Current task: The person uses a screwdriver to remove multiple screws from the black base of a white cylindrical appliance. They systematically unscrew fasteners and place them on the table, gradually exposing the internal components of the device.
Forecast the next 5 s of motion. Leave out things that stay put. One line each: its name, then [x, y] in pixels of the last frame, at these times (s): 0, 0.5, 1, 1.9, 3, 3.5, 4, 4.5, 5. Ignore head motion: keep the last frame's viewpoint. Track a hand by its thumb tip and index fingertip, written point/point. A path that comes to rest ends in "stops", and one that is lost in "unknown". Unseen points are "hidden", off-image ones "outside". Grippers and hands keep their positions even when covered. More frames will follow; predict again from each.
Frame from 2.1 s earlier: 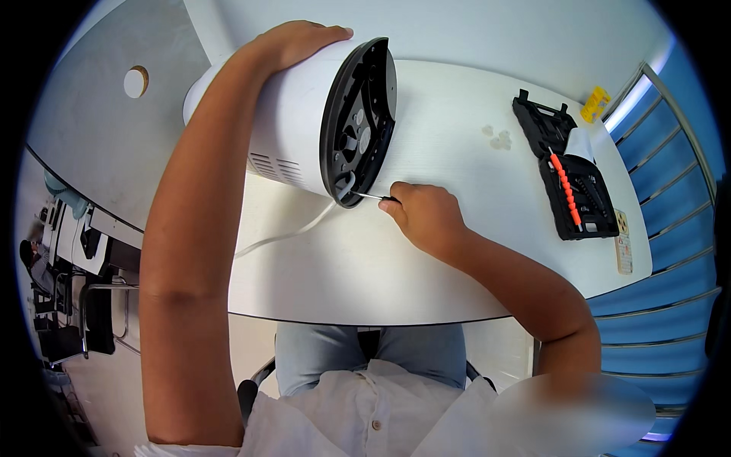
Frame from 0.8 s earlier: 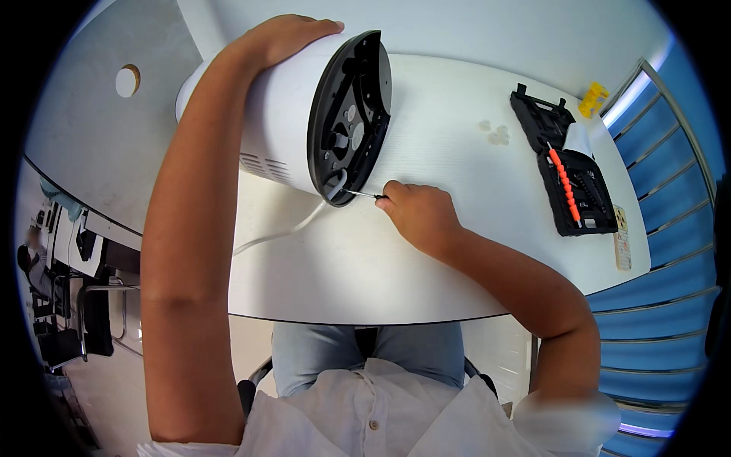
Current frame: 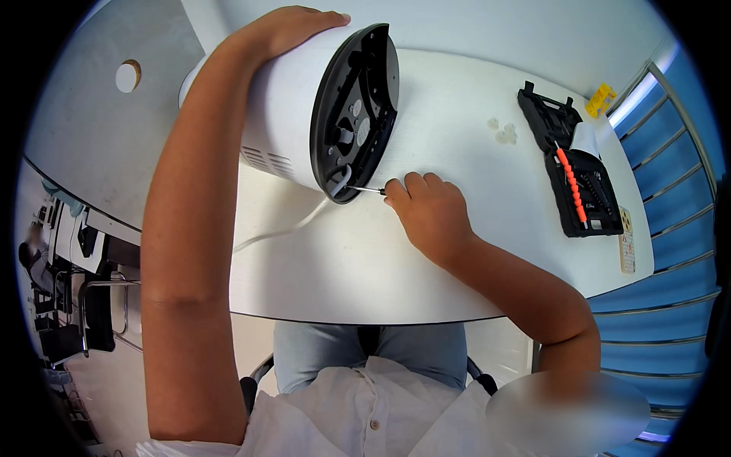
white cylindrical appliance with black base: [303, 109] [303, 108] [301, 113] [274, 146] [282, 139] stops
small black-handled screwdriver: [383, 192] [385, 194] [383, 200] [551, 103] [502, 112] [399, 114] [404, 118] [397, 122] [393, 122]
translucent round rubber foot: [511, 138] [511, 138] [511, 138] [511, 138] hidden [392, 127] [386, 134] [382, 131] [380, 128]
left hand: [336, 20]/[329, 26] [346, 20]/[322, 31] [338, 25]/[319, 35] [269, 64]/[259, 76] [284, 50]/[268, 74] [285, 51]/[268, 73] [286, 51]/[270, 73] stops
right hand: [393, 199]/[402, 198] [378, 205]/[402, 204] [379, 199]/[398, 219] [528, 103]/[529, 109] [496, 127]/[502, 125] [383, 133]/[385, 129] [385, 140]/[388, 129] [385, 138]/[386, 131] [383, 136]/[388, 125]

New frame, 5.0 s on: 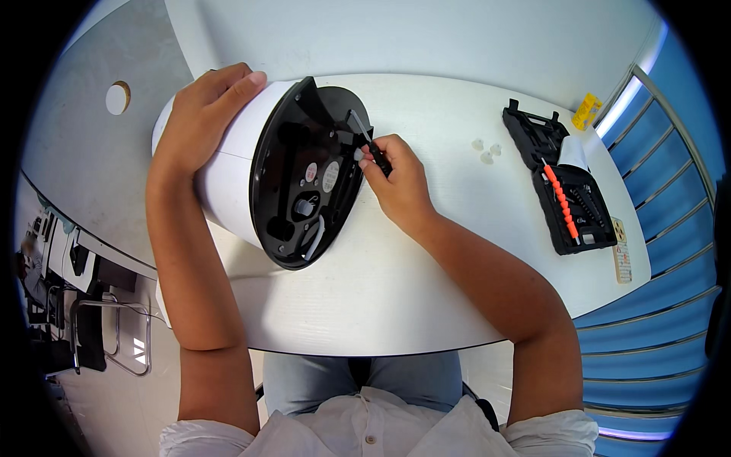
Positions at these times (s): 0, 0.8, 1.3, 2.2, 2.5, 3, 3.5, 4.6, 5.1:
small black-handled screwdriver: [373, 149] [384, 145] [379, 145] [478, 131] [453, 105] [363, 144] [368, 128] [354, 140] [360, 171]
translucent round rubber foot: [477, 145] [477, 145] [477, 145] [450, 124] [439, 116] [335, 146] [331, 129] [318, 131] [320, 131]
right hand: [363, 164]/[368, 151] [373, 165]/[364, 155] [372, 162]/[363, 153] [474, 139]/[481, 139] [436, 119]/[442, 115] [344, 157]/[343, 132] [331, 143]/[345, 119] [317, 154]/[333, 133] [341, 164]/[322, 137]

